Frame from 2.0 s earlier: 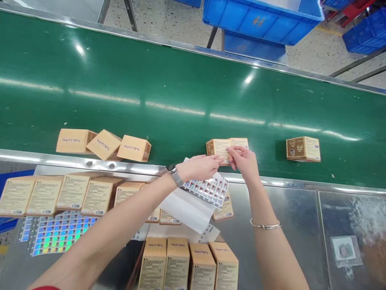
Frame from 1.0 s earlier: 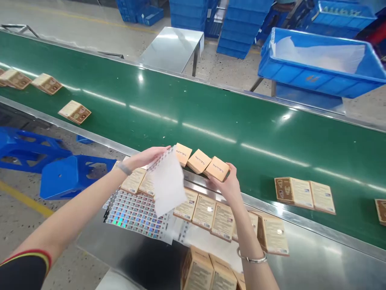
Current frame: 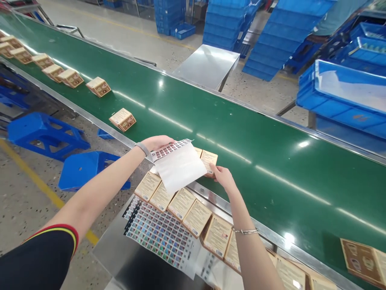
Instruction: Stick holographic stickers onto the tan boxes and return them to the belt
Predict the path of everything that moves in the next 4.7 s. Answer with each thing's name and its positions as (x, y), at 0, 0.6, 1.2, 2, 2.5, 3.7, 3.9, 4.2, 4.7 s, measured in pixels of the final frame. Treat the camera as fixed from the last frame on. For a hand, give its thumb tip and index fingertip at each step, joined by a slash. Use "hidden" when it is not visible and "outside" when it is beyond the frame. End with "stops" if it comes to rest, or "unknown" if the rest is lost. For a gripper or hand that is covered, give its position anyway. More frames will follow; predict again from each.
holographic sticker sheet: (178, 164) (204, 201) (207, 209) (215, 219) (223, 214) (220, 224) (223, 228) (234, 233) (261, 255)
tan box: (265, 191) (362, 243) stops
tan box: (197, 152) (273, 202) stops
tan box: (209, 162) (290, 208) stops
left hand: (182, 144)/(177, 147) (209, 183)/(206, 190) (213, 185)/(209, 194) (234, 202)/(230, 209) (238, 197)/(235, 204) (244, 218)/(238, 221) (248, 221)/(242, 223) (260, 218)/(251, 224) (278, 245)/(268, 249)
right hand: (209, 163)/(210, 173) (220, 190)/(216, 179) (231, 192)/(226, 191) (252, 182)/(252, 186) (257, 202)/(251, 202) (273, 194)/(272, 199) (275, 197)/(276, 199) (280, 206)/(276, 199) (292, 254)/(285, 251)

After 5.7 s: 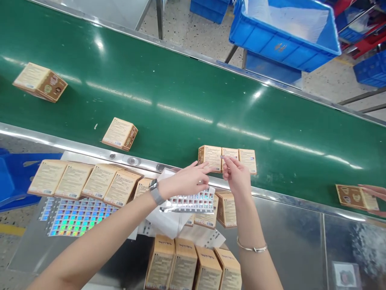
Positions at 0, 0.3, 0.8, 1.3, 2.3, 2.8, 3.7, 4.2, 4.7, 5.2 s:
holographic sticker sheet: (184, 203) (186, 203) (176, 207) (162, 214) (153, 189) (155, 198) (159, 195) (138, 194) (118, 181) (118, 172)
right hand: (224, 156)/(225, 158) (225, 156)/(226, 158) (236, 156)/(242, 156) (187, 193)/(186, 184) (186, 159)/(186, 159) (192, 148)/(192, 149) (191, 164)/(192, 160) (150, 184)/(150, 182) (132, 165)/(129, 169) (137, 155)/(135, 159)

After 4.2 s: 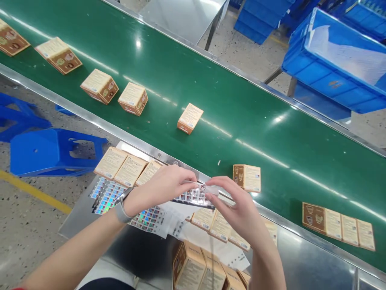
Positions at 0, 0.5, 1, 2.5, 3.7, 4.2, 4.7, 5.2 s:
holographic sticker sheet: (193, 197) (177, 180) (176, 171) (196, 169) (199, 176) (192, 172) (197, 178) (200, 179)
left hand: (196, 184)/(192, 192) (184, 166)/(179, 176) (185, 157)/(182, 166) (217, 162)/(215, 167) (201, 163)/(196, 170) (201, 158)/(197, 166) (206, 168)/(200, 172) (209, 170)/(206, 177)
right hand: (209, 192)/(206, 189) (194, 169)/(191, 172) (195, 160)/(192, 163) (245, 140)/(243, 146) (211, 168)/(207, 168) (210, 163)/(205, 163) (237, 145)/(234, 148) (233, 144)/(234, 149)

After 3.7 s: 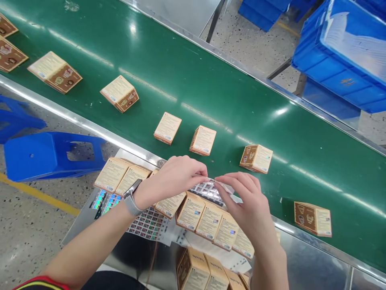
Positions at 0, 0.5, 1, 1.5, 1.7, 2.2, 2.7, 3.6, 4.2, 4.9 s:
holographic sticker sheet: (206, 192) (198, 187) (202, 188) (205, 188) (209, 191) (214, 195) (213, 195) (216, 197) (225, 198) (215, 185)
left hand: (208, 178)/(203, 184) (208, 172)/(203, 180) (211, 178)/(206, 182) (214, 178)/(210, 186) (220, 181)/(215, 187) (219, 182)/(211, 185) (222, 184)/(214, 189) (221, 184)/(214, 191) (231, 185)/(226, 192) (220, 171)/(212, 182)
right hand: (219, 184)/(215, 184) (218, 177)/(212, 178) (244, 154)/(240, 155) (239, 151)/(239, 155) (243, 151)/(250, 154) (224, 184)/(221, 185) (229, 183)/(224, 185) (249, 163)/(246, 164) (262, 165)/(271, 165) (228, 178)/(224, 177)

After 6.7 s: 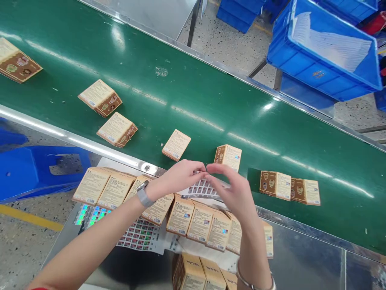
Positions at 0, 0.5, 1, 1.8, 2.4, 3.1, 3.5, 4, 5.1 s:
holographic sticker sheet: (200, 188) (195, 199) (192, 196) (205, 198) (209, 209) (225, 209) (208, 232) (194, 222) (210, 211)
left hand: (207, 175)/(204, 181) (193, 182)/(192, 192) (192, 182)/(190, 193) (196, 180)/(192, 188) (208, 188)/(203, 193) (222, 189)/(215, 195) (201, 217)/(196, 224) (197, 203)/(195, 215) (209, 193)/(205, 200)
right hand: (213, 173)/(211, 167) (202, 188)/(200, 186) (201, 188)/(198, 190) (218, 182)/(218, 181) (234, 163)/(233, 165) (252, 172)/(261, 168) (210, 222)/(209, 223) (208, 211)/(200, 211) (234, 170)/(235, 174)

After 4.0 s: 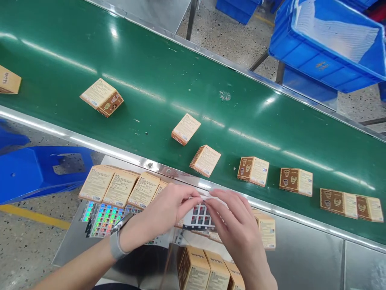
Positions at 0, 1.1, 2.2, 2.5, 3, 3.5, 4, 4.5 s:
holographic sticker sheet: (199, 216) (213, 205) (215, 196) (221, 191) (216, 188) (224, 191) (234, 196) (212, 187)
left hand: (202, 198)/(200, 209) (212, 188)/(208, 195) (216, 180)/(207, 193) (218, 168)/(209, 179) (230, 168)/(224, 174) (240, 172)/(232, 176) (229, 162)/(221, 173) (209, 173)/(210, 181)
right hand: (212, 205)/(205, 205) (236, 165)/(237, 169) (224, 183)/(220, 183) (238, 178)/(235, 178) (256, 149)/(252, 151) (260, 152)/(262, 154) (241, 165)/(236, 161) (217, 171)/(212, 171)

